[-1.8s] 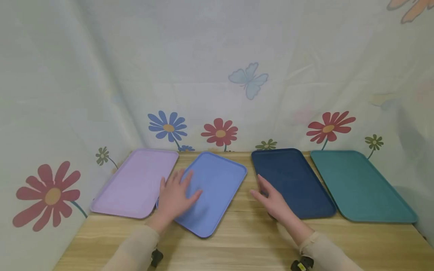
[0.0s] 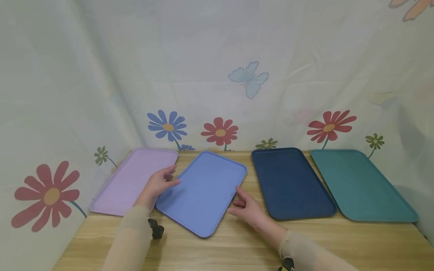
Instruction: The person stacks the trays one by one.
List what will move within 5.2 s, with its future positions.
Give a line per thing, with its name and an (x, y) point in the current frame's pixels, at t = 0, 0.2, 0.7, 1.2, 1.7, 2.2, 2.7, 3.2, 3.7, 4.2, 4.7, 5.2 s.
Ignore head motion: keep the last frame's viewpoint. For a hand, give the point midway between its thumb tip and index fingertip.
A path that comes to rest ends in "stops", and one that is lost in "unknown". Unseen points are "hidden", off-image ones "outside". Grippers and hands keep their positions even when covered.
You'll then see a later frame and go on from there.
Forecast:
light blue tray: (203, 192) (203, 192) (204, 192) (205, 193) (206, 194) (208, 193) (211, 192) (215, 190) stops
left hand: (175, 172) (176, 174) (176, 178) (174, 183) (175, 185) (177, 186) (180, 187) (182, 186) (184, 184) (184, 183) (183, 180) (189, 175)
right hand: (228, 197) (229, 197) (229, 195) (231, 194) (232, 192) (234, 189) (238, 186) (241, 184) (242, 182) (241, 182) (242, 185) (246, 186)

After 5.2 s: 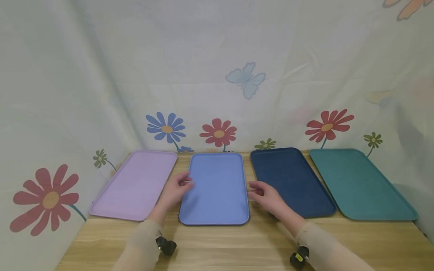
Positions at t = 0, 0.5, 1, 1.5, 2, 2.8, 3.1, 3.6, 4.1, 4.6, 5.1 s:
left hand: (188, 177) (209, 179) (227, 183) (239, 185) (251, 189) (260, 193) (262, 194) (264, 197) (263, 198) (262, 199) (262, 203)
right hand: (245, 186) (257, 180) (274, 174) (287, 170) (303, 166) (307, 169) (305, 170) (301, 172) (301, 176) (305, 179) (305, 182)

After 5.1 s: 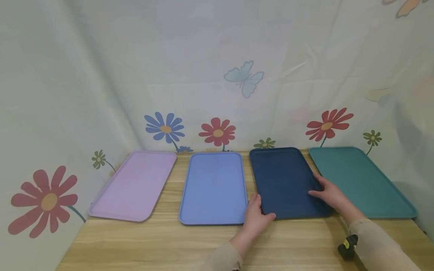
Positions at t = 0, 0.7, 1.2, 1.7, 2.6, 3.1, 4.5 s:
navy blue tray: (289, 181) (289, 182) (289, 181) (290, 182) (287, 180) (285, 179) (267, 178)
left hand: (262, 202) (259, 203) (261, 200) (261, 201) (256, 200) (252, 199) (229, 197)
right hand: (304, 181) (304, 184) (303, 185) (303, 185) (305, 179) (307, 177) (290, 176)

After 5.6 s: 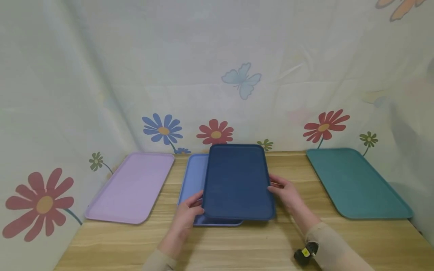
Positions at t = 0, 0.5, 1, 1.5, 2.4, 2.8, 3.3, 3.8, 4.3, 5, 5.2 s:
navy blue tray: (238, 181) (228, 181) (221, 181) (215, 183) (212, 185) stops
left hand: (199, 199) (188, 200) (181, 201) (175, 201) stops
right hand: (263, 180) (252, 180) (246, 180) (240, 181) stops

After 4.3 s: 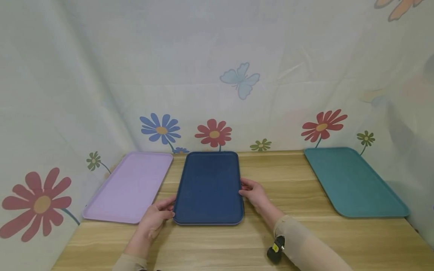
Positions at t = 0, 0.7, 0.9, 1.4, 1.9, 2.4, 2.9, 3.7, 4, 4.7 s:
left hand: (172, 204) (172, 203) (172, 201) (168, 195) (174, 190) (188, 186) (198, 187) (218, 185) (226, 187) (239, 192)
right hand: (236, 185) (236, 184) (236, 183) (245, 182) (262, 178) (279, 176) (295, 175) (313, 177) (317, 179) (319, 189)

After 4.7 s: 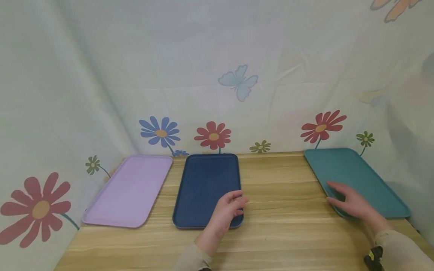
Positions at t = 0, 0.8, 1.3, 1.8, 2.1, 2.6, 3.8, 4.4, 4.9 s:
teal tray: (353, 182) (349, 184) (335, 185) (319, 186) (312, 187) (307, 187) stops
left hand: (239, 194) (255, 200) (261, 200) (262, 195) (261, 193) (260, 189) (266, 191) (272, 195) (275, 196)
right hand: (319, 190) (313, 197) (300, 198) (284, 200) (278, 200) (272, 201) (305, 182) (320, 180) (324, 181)

